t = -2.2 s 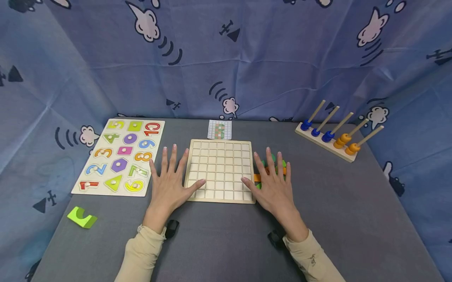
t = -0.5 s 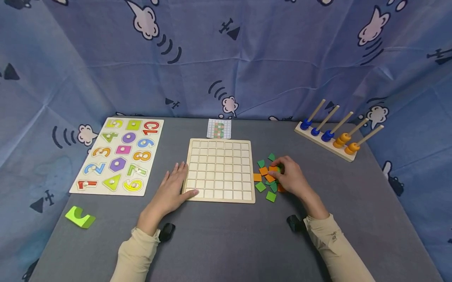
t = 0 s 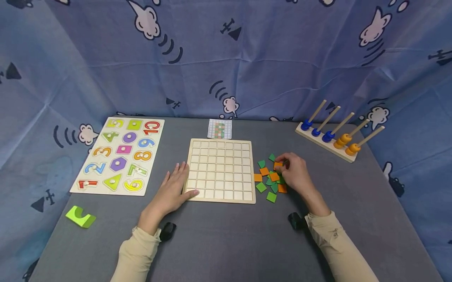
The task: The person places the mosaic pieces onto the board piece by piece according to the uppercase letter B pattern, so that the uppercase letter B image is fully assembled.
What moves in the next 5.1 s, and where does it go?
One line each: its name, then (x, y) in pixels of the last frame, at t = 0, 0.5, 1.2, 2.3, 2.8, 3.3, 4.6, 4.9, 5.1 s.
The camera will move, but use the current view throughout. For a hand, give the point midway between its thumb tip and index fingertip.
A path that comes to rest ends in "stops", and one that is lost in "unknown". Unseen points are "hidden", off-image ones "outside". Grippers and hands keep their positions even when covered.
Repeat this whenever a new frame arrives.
orange square tile: (278, 164) (275, 157) (219, 151) (213, 151) stops
green square tile: hidden hidden (280, 167) (280, 167) (277, 171) (273, 175) (244, 157) (228, 151) (223, 150)
right hand: (283, 164) (278, 156) (228, 149) (233, 154) (268, 157) (274, 172) (252, 155) (237, 150) (232, 149)

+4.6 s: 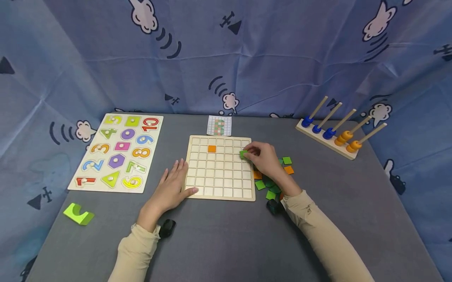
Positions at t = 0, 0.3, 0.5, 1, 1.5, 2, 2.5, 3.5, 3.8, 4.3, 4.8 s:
green square tile: (244, 154) (227, 148) (223, 147) stops
dark green quarter-circle tile: (276, 160) (276, 160) (276, 160) (276, 160) (276, 160) (277, 160) (279, 160) (233, 149) (229, 149) stops
right hand: (251, 153) (236, 148) (232, 146) (229, 147) (240, 149) (275, 156) (284, 160) (242, 149) (237, 149) (236, 149) (242, 152)

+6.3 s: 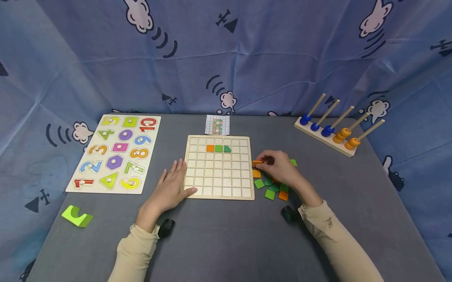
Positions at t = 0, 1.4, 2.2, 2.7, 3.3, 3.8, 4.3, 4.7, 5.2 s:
orange square tile: (257, 163) (227, 156) stops
orange square tile: (256, 174) (256, 174) (256, 174) (256, 174) (257, 173) (257, 170) (262, 168) (248, 164) (223, 160)
right hand: (264, 164) (236, 154) (257, 161) (266, 170) (262, 174) (262, 171) (265, 171) (253, 163) (231, 158)

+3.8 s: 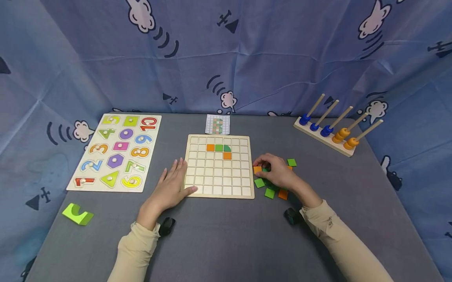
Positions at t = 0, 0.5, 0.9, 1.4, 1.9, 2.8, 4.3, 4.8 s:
orange square tile: (257, 169) (262, 168) (248, 163) (223, 159) (210, 163) stops
green square tile: (259, 183) (259, 183) (259, 183) (259, 183) (259, 183) (259, 183) (221, 156) (209, 155)
right hand: (262, 171) (265, 170) (253, 162) (232, 157) (218, 161) (253, 166) (231, 154) (220, 153)

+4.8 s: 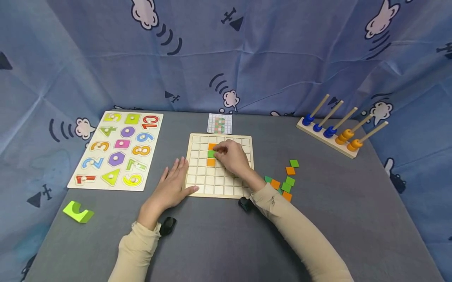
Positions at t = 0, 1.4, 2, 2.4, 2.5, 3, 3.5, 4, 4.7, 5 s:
green square tile: (295, 163) (294, 165) (297, 174) (291, 176) (284, 170) (249, 160) (226, 159) (220, 163) stops
right hand: (222, 152) (292, 163) (295, 176) (292, 169) (287, 165) (258, 159) (235, 157) (231, 160) (264, 164) (270, 174)

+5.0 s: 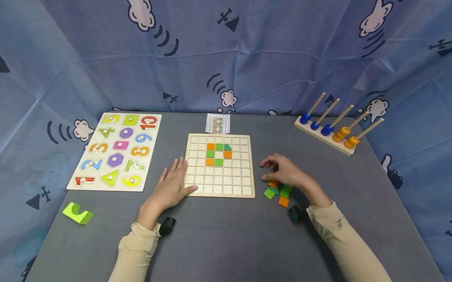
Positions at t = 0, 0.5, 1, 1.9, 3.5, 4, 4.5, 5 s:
dark green quarter-circle tile: hidden (266, 176) (258, 167) (231, 162) (227, 162) stops
orange square tile: (283, 175) (283, 175) (283, 175) (283, 175) (283, 175) (278, 179) (270, 179) (267, 182)
orange square tile: (273, 183) (273, 183) (273, 183) (273, 183) (273, 183) (273, 183) (265, 184) (261, 187)
right hand: (268, 172) (271, 178) (261, 168) (240, 161) (279, 176) (283, 181) (275, 181) (269, 187)

